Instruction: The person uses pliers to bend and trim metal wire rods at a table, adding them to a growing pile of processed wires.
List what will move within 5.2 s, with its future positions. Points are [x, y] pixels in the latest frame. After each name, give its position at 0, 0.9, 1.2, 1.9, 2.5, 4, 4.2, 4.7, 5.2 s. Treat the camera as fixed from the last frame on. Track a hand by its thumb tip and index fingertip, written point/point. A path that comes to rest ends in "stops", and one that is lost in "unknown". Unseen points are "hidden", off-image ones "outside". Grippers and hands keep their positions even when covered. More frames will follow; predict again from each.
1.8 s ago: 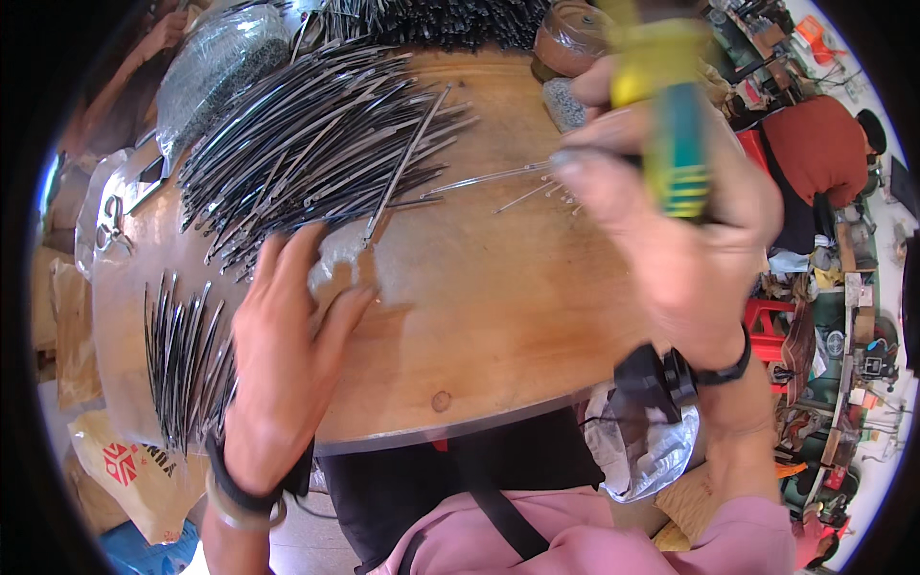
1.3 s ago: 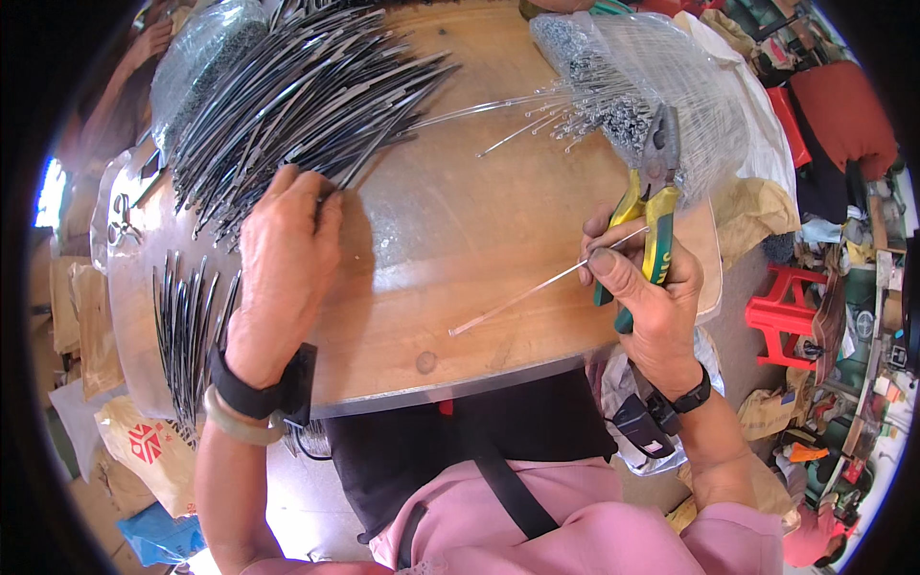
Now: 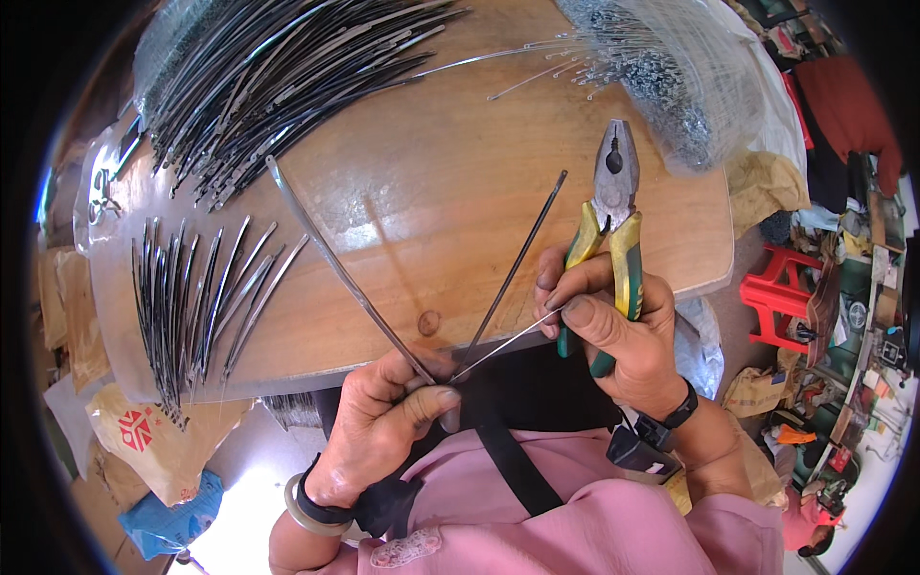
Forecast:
yellow and green pliers: [609, 230] [493, 310] [494, 328] [603, 331] [538, 358] [428, 76] hidden [697, 175] [670, 186]
hinged dark metal rib: [417, 359] [429, 364] [434, 381] [442, 368] [389, 377] [165, 264] hidden hidden hidden
thin silver hooked wire: [510, 339] [484, 373] [449, 417] [455, 356] [429, 360] hidden hidden hidden hidden
thin silver hooked wire: hidden hidden hidden hidden hidden hidden hidden [565, 228] [540, 263]
left hand: [452, 395]/[452, 382] [456, 417]/[461, 403] [440, 404]/[459, 376] [453, 380]/[458, 377] [429, 380]/[427, 384] [202, 309]/[192, 278] [250, 149]/[243, 113] [257, 124]/[249, 106] [234, 105]/[238, 85]
right hand: [564, 333]/[555, 305] [564, 349]/[547, 306] [566, 359]/[549, 327] [574, 388]/[586, 361] [547, 421]/[545, 370] [514, 94]/[514, 71] outside [646, 229]/[647, 218] [625, 240]/[622, 227]

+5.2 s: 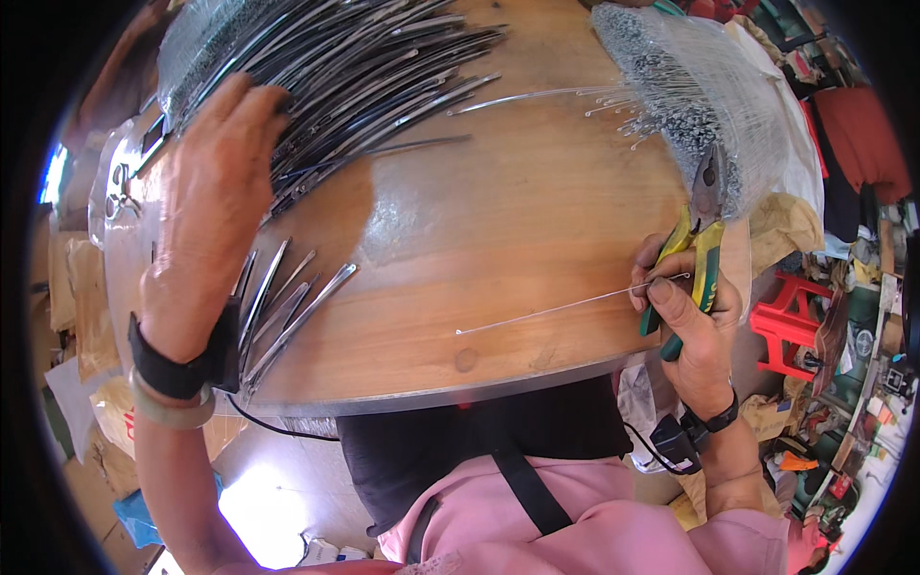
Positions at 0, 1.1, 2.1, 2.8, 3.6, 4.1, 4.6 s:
yellow and green pliers: [699, 237] [761, 282] [606, 339] [544, 385] [620, 386] [531, 422] [547, 105]
hinged dark metal rib: hidden [404, 387] [465, 388] [486, 382] [505, 401] [479, 398] [273, 332]
thin silver hooked wire: [572, 305] [619, 377] [537, 407] [509, 442] [511, 400] hidden hidden
left hand: [269, 122]/[273, 101] [481, 446]/[455, 357] [492, 438]/[492, 428] [480, 455]/[501, 420] [502, 421]/[501, 412] [468, 424]/[455, 421] [241, 394]/[219, 373]
right hand: [653, 288]/[651, 273] [737, 348]/[722, 320] [581, 396]/[584, 372] [603, 399]/[594, 380] [600, 423]/[608, 401] [567, 461]/[567, 423] [619, 159]/[607, 127]

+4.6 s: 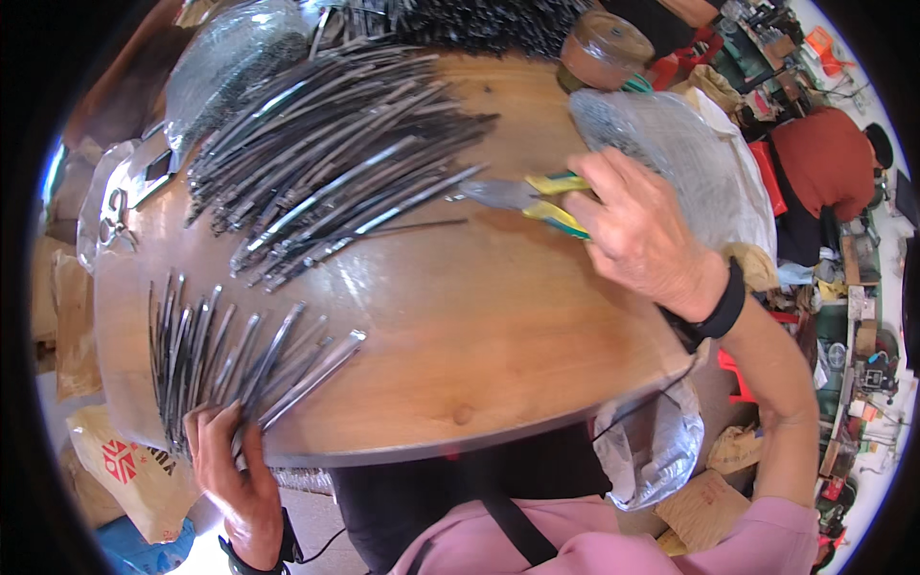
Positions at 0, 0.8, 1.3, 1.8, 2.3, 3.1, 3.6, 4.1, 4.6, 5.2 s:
yellow and green pliers: [535, 198] [758, 289] [692, 343] [691, 328] [591, 384] [510, 480] [568, 445] [499, 468] [487, 187] [472, 201]
hinged dark metal rib: [280, 388] [315, 412] stops
hinged dark metal rib: hidden hidden [337, 315] [417, 448] [456, 444] [480, 445] [479, 455] [442, 459] [342, 414] [363, 415]
thin silver hooked wire: hidden [627, 326] [598, 387] [571, 435] [535, 444] [489, 528] [483, 455] hidden hidden hidden
left hand: [246, 445]/[226, 423] [280, 261]/[280, 239] [285, 410]/[298, 406] [447, 496]/[453, 437] [488, 485]/[489, 474] [511, 482]/[518, 476] [477, 471]/[483, 463] [433, 474]/[435, 471] [272, 448]/[261, 428] [369, 443]/[370, 427]
right hand: [592, 243]/[584, 218] [703, 335]/[705, 315] [703, 374]/[691, 363] [685, 376]/[673, 360] [598, 414]/[602, 383] [569, 470]/[556, 456] [568, 477]/[583, 450] [541, 490]/[537, 457] [546, 234]/[538, 211] [535, 217]/[535, 210]

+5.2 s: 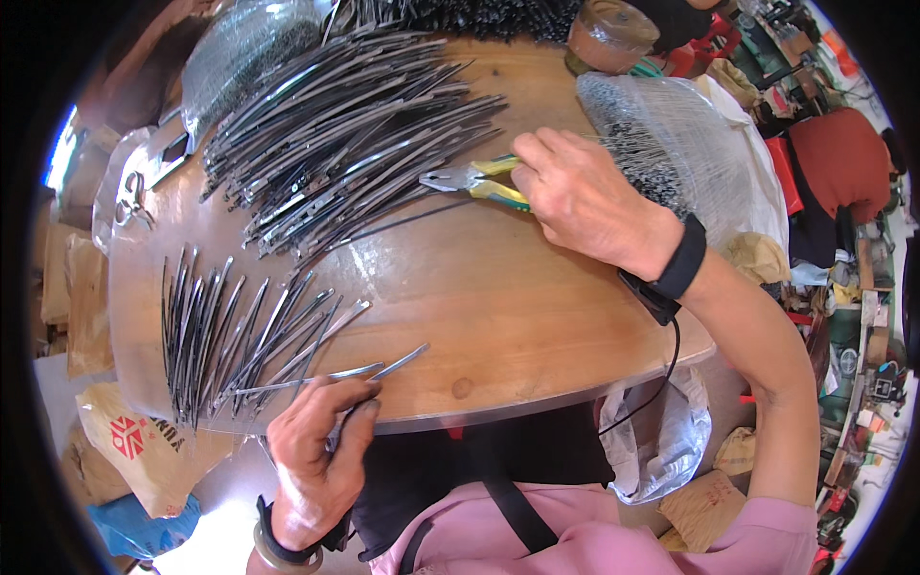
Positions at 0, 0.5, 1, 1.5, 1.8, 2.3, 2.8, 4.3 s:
yellow and green pliers: [477, 180] [461, 269] [586, 305] [663, 264] [679, 280] [595, 328] [598, 339] [681, 324]
hinged dark metal rib: hidden hidden hidden hidden hidden [292, 237] [415, 383] [341, 402]
thin silver hooked wire: hidden hidden [468, 308] [538, 298] [540, 317] [530, 282] [543, 290] [578, 342]
thin silver hooked wire: hidden hidden [469, 309] [514, 272] stops
left hand: [366, 412]/[367, 396] [468, 298]/[478, 293] [454, 300]/[469, 298] [325, 296]/[319, 254] [301, 262]/[303, 243] [263, 270]/[263, 263] [438, 458]/[433, 394] [400, 471]/[392, 413]
right hand: [539, 195]/[540, 189] [519, 314]/[526, 292] [570, 356]/[576, 337] [621, 318]/[626, 311] [642, 326]/[646, 313] [608, 358]/[612, 335] [608, 375]/[617, 352] [664, 383]/[655, 373]

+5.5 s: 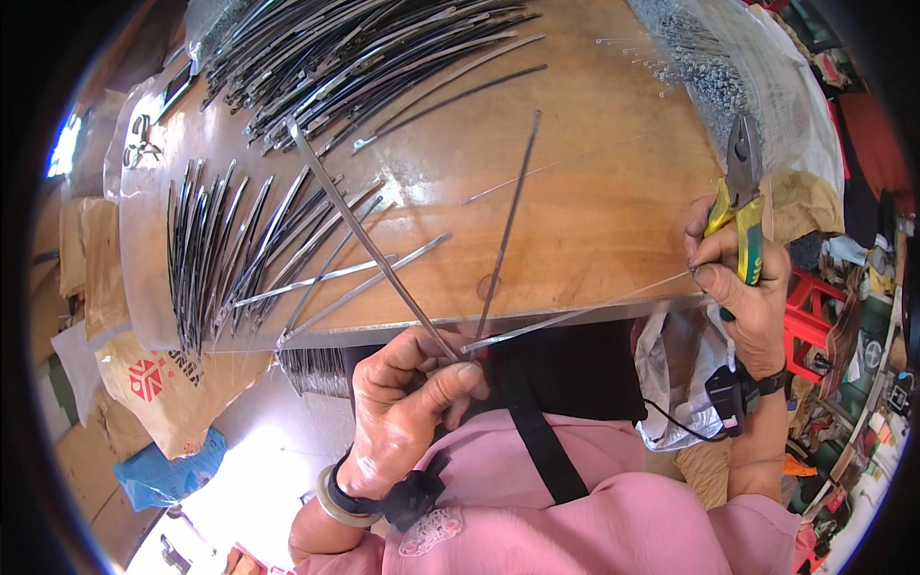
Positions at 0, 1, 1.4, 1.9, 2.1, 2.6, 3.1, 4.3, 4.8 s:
yellow and green pliers: [737, 213] [525, 314] [561, 325] [581, 344] [538, 361] [467, 176] [466, 138] [798, 194] [880, 193]
hinged dark metal rib: [438, 338] [461, 326] [481, 333] [500, 337] [474, 339] [359, 277] hidden hidden hidden
hinged dark metal rib: [446, 101] [446, 101] [446, 101] [446, 101] [446, 101] [446, 101] [446, 101] [443, 80] [426, 307]
thin silver hooked wire: [578, 312] [470, 395] [463, 408] [505, 330] hidden hidden hidden hidden hidden
thin silver hooked wire: [546, 168] [546, 168] [546, 168] [546, 168] [546, 168] hidden hidden [671, 260] [662, 267]
left hand: [475, 370]/[466, 357] [471, 366]/[493, 341] [499, 372]/[510, 358] [490, 350]/[492, 347] [461, 359]/[460, 357] [293, 322]/[282, 301] [348, 311]/[321, 254] [350, 155]/[355, 141] [470, 363]/[477, 327]
right hand: [695, 284]/[696, 262] [603, 337]/[585, 304] [598, 325]/[602, 305] [596, 395]/[599, 352] [579, 405]/[583, 362] [539, 213]/[533, 183] [545, 164]/[531, 134] [753, 260]/[745, 240] [845, 255]/[819, 219]

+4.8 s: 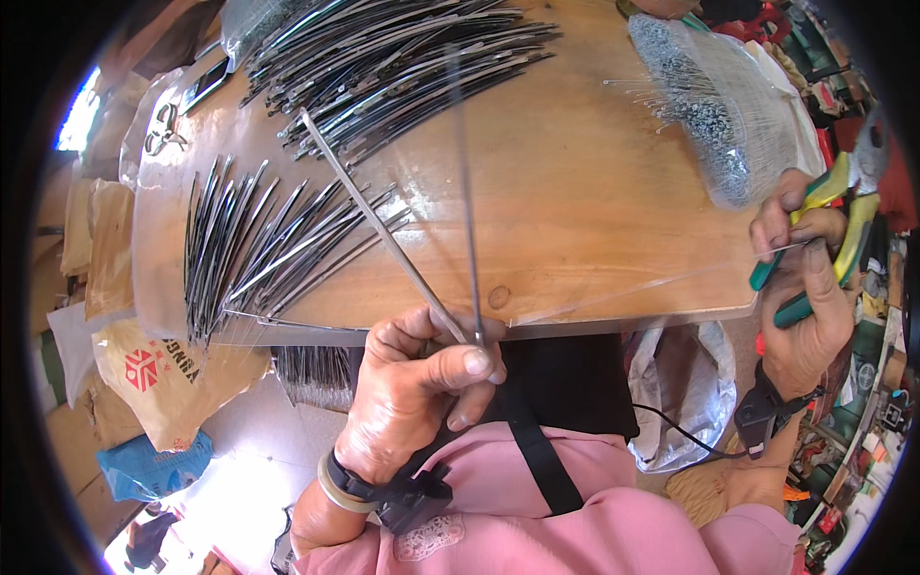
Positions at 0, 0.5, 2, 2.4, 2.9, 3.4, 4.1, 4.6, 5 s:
yellow and green pliers: [845, 204] [761, 191] [629, 287] [587, 343] [501, 341] [529, 238] [574, 196] [673, 129] [791, 133]
hinged dark metal rib: [446, 309] [453, 319] [475, 345] [511, 321] [430, 312] [348, 296] hidden hidden hidden
hinged dark metal rib: hidden hidden hidden hidden hidden hidden hidden [443, 115] [425, 180]
thin silver hooked wire: [654, 283] [592, 292] [508, 312] [514, 314] hidden hidden hidden hidden hidden
left hand: [484, 359]/[490, 329] [492, 357]/[488, 348] [504, 321]/[514, 328] [507, 340]/[508, 332] [410, 340]/[412, 335] [345, 344]/[301, 275] [267, 249]/[254, 209] [352, 157]/[353, 146] [344, 241]/[346, 233]
right hand: [814, 261]/[790, 233] [701, 269]/[702, 240] [611, 329]/[617, 303] [598, 396]/[596, 351] [528, 393]/[521, 346] [528, 285]/[534, 245] [560, 257]/[562, 243] [700, 161]/[695, 133] [752, 150]/[769, 128]

